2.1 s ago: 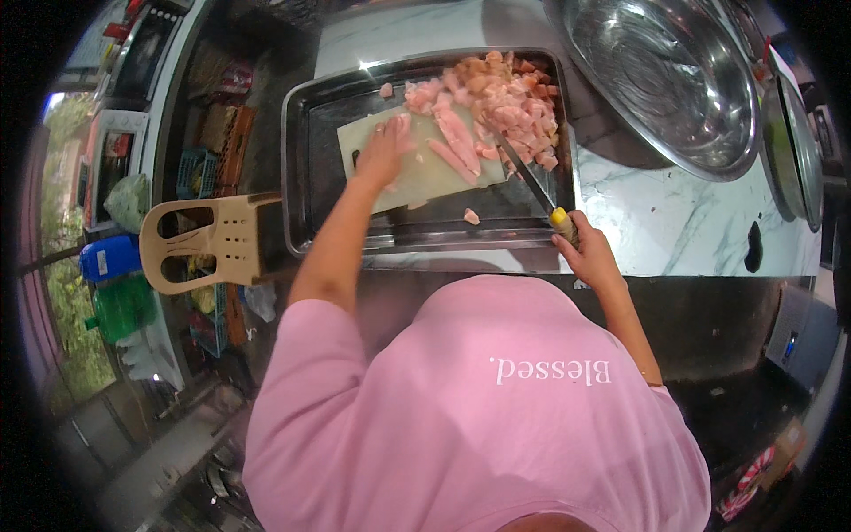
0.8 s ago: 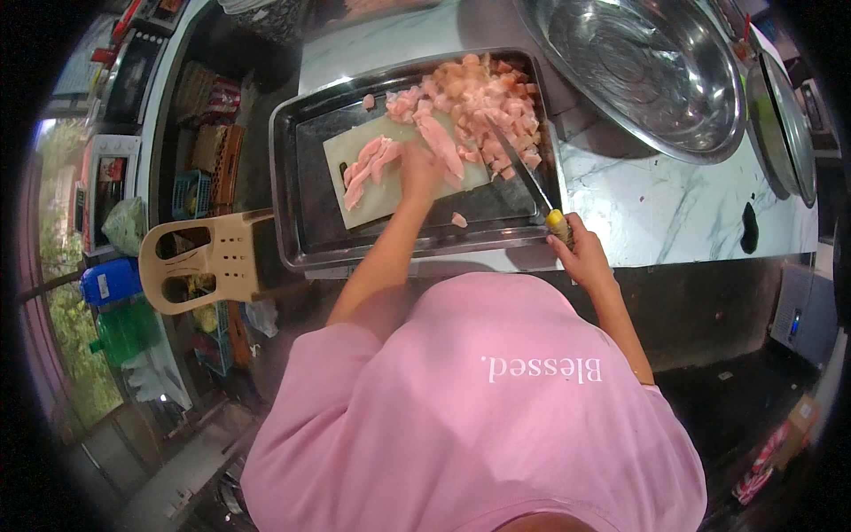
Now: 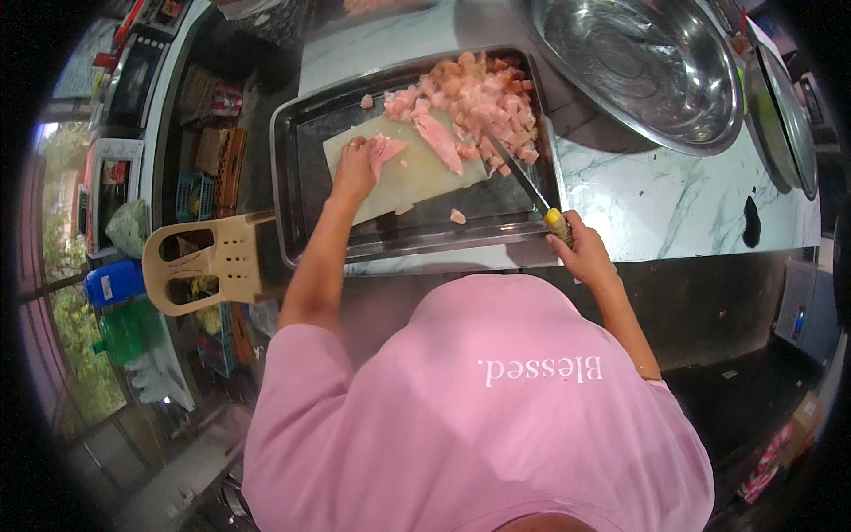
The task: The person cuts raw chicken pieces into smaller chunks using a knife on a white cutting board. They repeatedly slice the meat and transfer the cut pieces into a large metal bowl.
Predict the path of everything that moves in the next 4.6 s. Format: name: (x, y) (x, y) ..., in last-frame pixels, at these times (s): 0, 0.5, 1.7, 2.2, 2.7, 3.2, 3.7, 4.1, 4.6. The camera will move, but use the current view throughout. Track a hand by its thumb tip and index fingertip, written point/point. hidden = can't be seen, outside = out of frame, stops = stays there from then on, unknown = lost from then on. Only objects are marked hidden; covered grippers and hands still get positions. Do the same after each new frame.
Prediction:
kitchen knife with yellow collar: (529, 186) (500, 184) (445, 164) (470, 174) (524, 163) (506, 180) (457, 180) (450, 179) (435, 181)
bunch of raw chicken strips: (376, 154) (368, 163) (368, 163) (376, 153) (370, 161) (380, 156) (392, 149) stops
left hand: (372, 157)/(374, 140) (436, 137)/(424, 135) (432, 154)/(417, 150) (375, 143)/(374, 131) (446, 140)/(421, 117) (392, 170)/(364, 136) (412, 154)/(376, 134) (418, 159)/(390, 130) (406, 172)/(384, 139)
right hand: (553, 237)/(563, 223) (523, 233)/(536, 217) (477, 195)/(484, 178) (500, 211)/(508, 196) (545, 215)/(556, 202) (531, 230)/(542, 216) (478, 223)/(490, 208) (469, 217)/(486, 203) (459, 224)/(473, 209)

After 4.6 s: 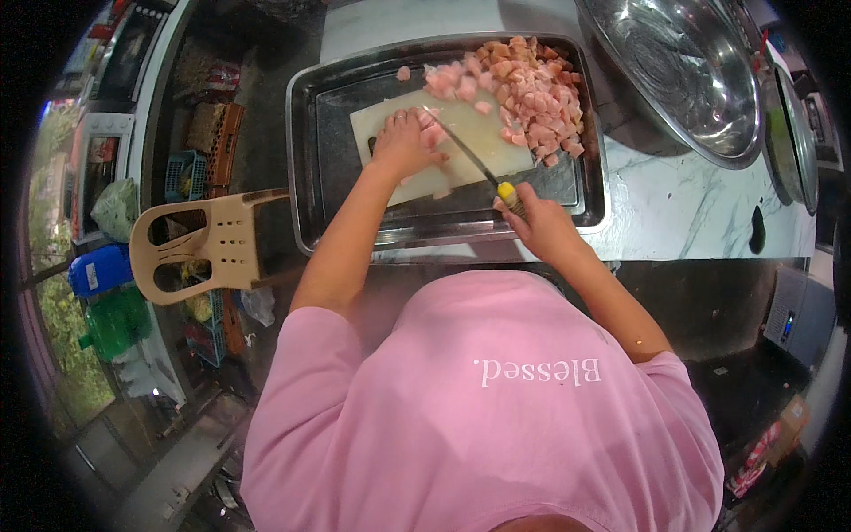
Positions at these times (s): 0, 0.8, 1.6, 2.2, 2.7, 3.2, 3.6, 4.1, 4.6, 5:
kitchen knife with yellow collar: (481, 166) (463, 164) (484, 120) (454, 160) (441, 152) (467, 127) (455, 163) (468, 151) (460, 161) (433, 136)
bunch of raw chicken strips: (424, 130) (425, 133) (425, 136) (421, 144) (417, 142) (420, 140) (417, 147) (410, 141) (415, 146) (423, 137)
left hand: (440, 154)/(416, 116) (432, 150)/(414, 124) (435, 148)/(413, 122) (425, 156)/(411, 134) (422, 153)/(403, 134) (431, 148)/(409, 128) (425, 155)/(408, 140) (419, 145)/(402, 136) (428, 154)/(404, 135) (432, 152)/(417, 136)
right hand: (505, 214)/(520, 199) (489, 215)/(503, 200) (503, 162)/(515, 143) (484, 203)/(496, 188) (473, 193)/(482, 175) (498, 171)/(506, 146) (486, 202)/(495, 184) (501, 186)/(509, 170) (496, 202)/(506, 184) (462, 173)/(466, 150)

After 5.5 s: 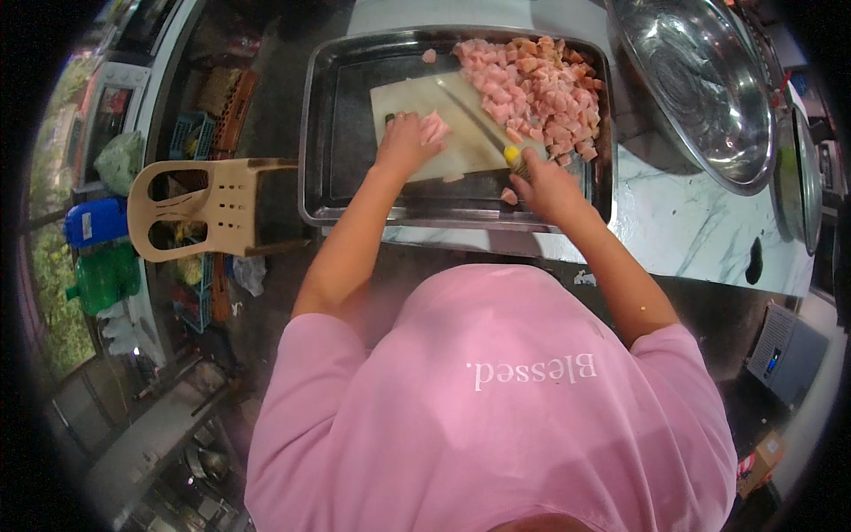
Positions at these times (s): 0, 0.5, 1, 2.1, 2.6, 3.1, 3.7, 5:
kitchen knife with yellow collar: (489, 133) (440, 134) (498, 128) (481, 158) (591, 123) (601, 177) (597, 151) (626, 196)
left hand: (436, 142)/(419, 123) (441, 143)/(432, 123) (417, 153)/(403, 133) (404, 138)/(401, 141) (474, 84)/(463, 52) (418, 81)/(412, 77) (560, 141)/(579, 131) (494, 138)/(484, 118)
right hand: (517, 180)/(528, 158) (469, 173)/(477, 159) (522, 172)/(531, 153) (515, 197)/(525, 179) (600, 180)/(608, 165) (612, 224)/(624, 204) (624, 195)/(624, 172) (629, 251)/(639, 233)

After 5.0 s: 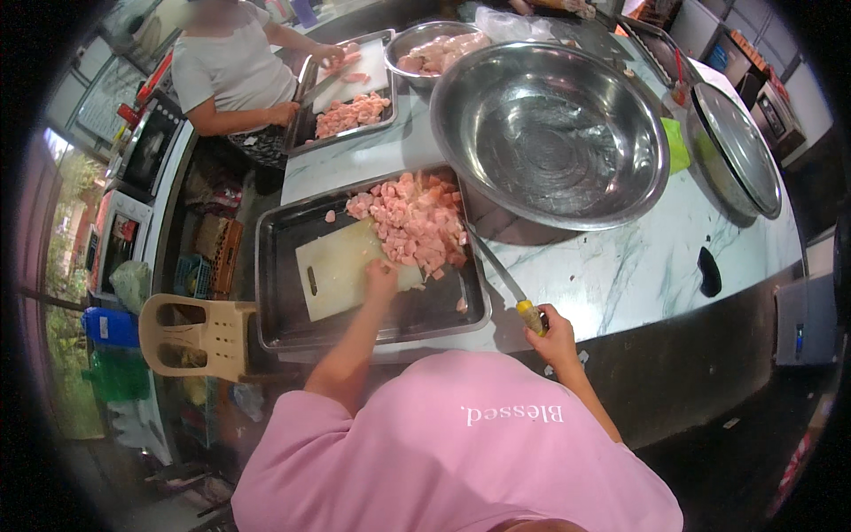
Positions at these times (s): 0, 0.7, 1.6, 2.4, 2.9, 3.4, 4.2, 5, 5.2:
kitchen knife with yellow collar: (509, 283) (506, 287) (505, 304) (496, 302) (491, 294) (506, 294) (442, 306) (390, 272) (384, 274)
large pale chicken breast: (459, 45) (459, 45) (476, 46) (475, 45) (464, 30) (359, 97) (280, 237) (339, 258) (342, 258)
pink two-lobed chicken breast: (431, 56) (431, 56) (431, 56) (440, 45) (441, 50) (335, 143) (286, 272) (278, 265) (278, 265)
left hand: (396, 269)/(386, 254) (442, 132)/(439, 135) (476, 68)/(479, 52) (472, 60)/(468, 47) (452, 31)/(451, 21) (334, 109)/(339, 87) (275, 248)/(266, 235) (328, 258)/(314, 250) (339, 250)/(336, 254)
right hand: (526, 330)/(536, 311) (515, 336)/(532, 322) (503, 340)/(521, 330) (498, 341)/(516, 332) (499, 340)/(514, 328) (516, 345)/(527, 330) (481, 346)/(483, 325) (415, 317)/(424, 298) (408, 319)/(417, 303)

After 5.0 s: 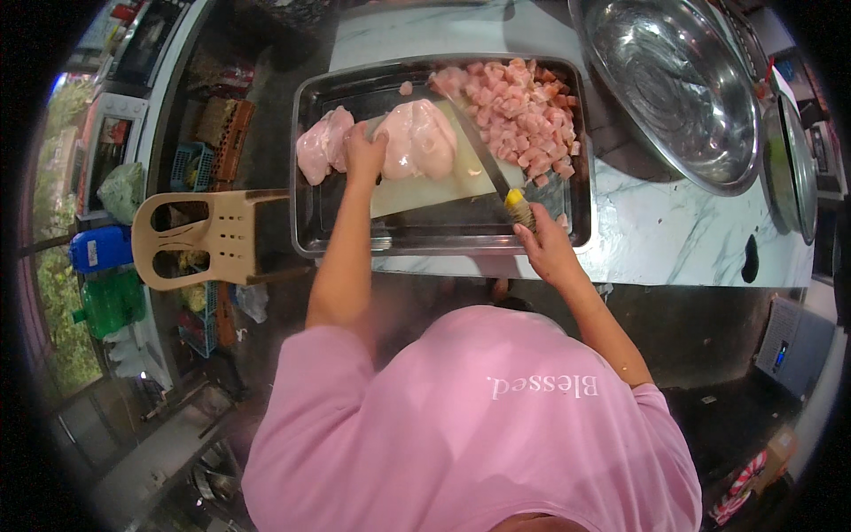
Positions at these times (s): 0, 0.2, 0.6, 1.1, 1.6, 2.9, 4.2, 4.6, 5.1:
kitchen knife with yellow collar: (492, 169) (484, 170) (445, 181) (411, 138) (415, 142) (458, 178) (416, 141) (413, 144) (428, 163)
large pale chicken breast: (418, 140) (421, 141) (423, 154) (423, 150) (407, 177) (416, 163) (417, 157) (414, 159) (403, 164)
left hand: (394, 139)/(371, 127) (409, 131)/(400, 135) (408, 150)/(388, 156) (411, 151)/(390, 153) (403, 177)/(391, 169) (407, 158)/(392, 153) (409, 155)/(386, 141) (412, 156)/(387, 142) (402, 169)/(374, 152)
right hand: (517, 228)/(527, 208) (509, 230)/(518, 212) (476, 235)/(490, 220) (441, 185)/(454, 169) (444, 182)/(456, 168) (488, 220)/(480, 183) (451, 181)/(435, 150) (452, 184)/(439, 153) (457, 197)/(445, 164)

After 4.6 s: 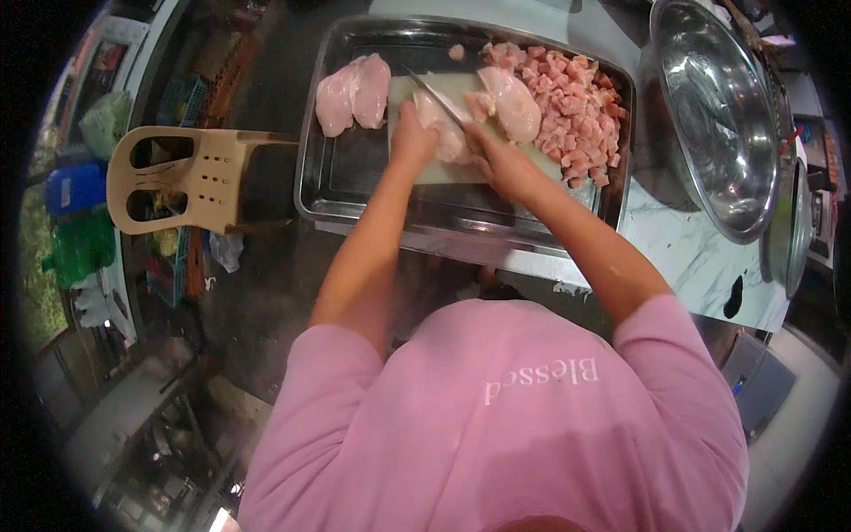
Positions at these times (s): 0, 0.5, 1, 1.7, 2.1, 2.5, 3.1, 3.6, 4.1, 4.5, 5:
kitchen knife with yellow collar: (449, 114) (461, 138) (502, 130) (455, 121) (453, 127) (482, 170) (502, 153) (527, 163) (448, 147) (499, 150) (474, 169)
large pale chicken breast: (440, 129) (434, 134) (440, 132) (442, 131) (443, 130) (452, 150) (417, 145) (413, 160) (382, 151) (449, 121) (441, 135)
left hand: (439, 126)/(414, 105) (433, 140)/(403, 115) (433, 131)/(420, 115) (437, 133)/(418, 125) (439, 135)/(423, 127) (447, 149)/(439, 140) (409, 129)/(413, 125) (405, 139)/(405, 142) (361, 125)/(378, 116) (435, 119)/(439, 109) (431, 134)/(415, 123)
right hand: (485, 167)/(476, 131) (484, 180)/(479, 143) (522, 185)/(521, 144) (486, 181)/(475, 142) (482, 186)/(476, 147) (500, 216)/(493, 177) (530, 202)/(520, 163) (547, 231)/(548, 184) (466, 197)/(464, 156) (526, 198)/(522, 161) (508, 227)/(500, 185)

